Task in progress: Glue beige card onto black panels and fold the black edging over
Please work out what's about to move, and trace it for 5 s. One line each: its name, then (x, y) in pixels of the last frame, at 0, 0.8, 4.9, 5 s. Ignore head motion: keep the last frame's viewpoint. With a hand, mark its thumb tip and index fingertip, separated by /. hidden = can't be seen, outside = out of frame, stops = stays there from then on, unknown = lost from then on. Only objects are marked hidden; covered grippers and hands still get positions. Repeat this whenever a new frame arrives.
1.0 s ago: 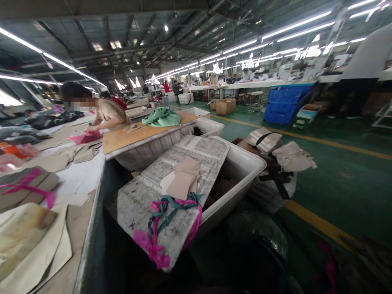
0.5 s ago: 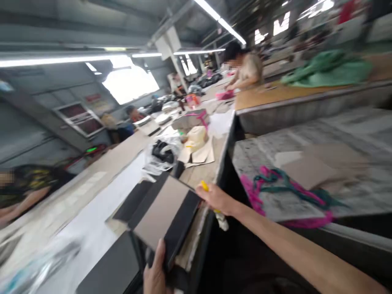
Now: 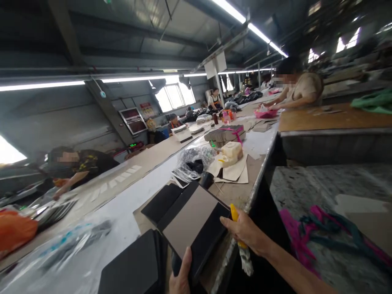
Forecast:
yellow-handled glue brush: (240, 238) (234, 230) (233, 157) (228, 165)
black panel with beige card: (195, 225) (198, 226) (165, 199) (165, 199)
left hand: (194, 254)/(187, 248) (189, 248)/(189, 243) (185, 259)/(187, 260) (182, 261)/(183, 261)
right hand: (217, 216)/(225, 216) (214, 206)/(225, 214) (229, 149)/(231, 155) (227, 156)/(228, 163)

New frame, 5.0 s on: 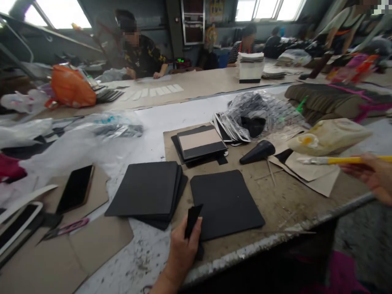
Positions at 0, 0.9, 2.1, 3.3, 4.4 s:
yellow-handled glue brush: (340, 161) (216, 197) (272, 188) (295, 227) (264, 241)
small black strip: (194, 220) (209, 267) (211, 266) (214, 265) (211, 268)
left hand: (199, 221)/(200, 220) (184, 267)/(204, 244) (186, 261)/(206, 240) (186, 260)/(206, 241) (185, 267)/(205, 245)
right hand: (359, 145)/(345, 158) (214, 199)/(213, 197) (271, 187)/(265, 183) (296, 226)/(286, 222) (255, 234)/(253, 229)

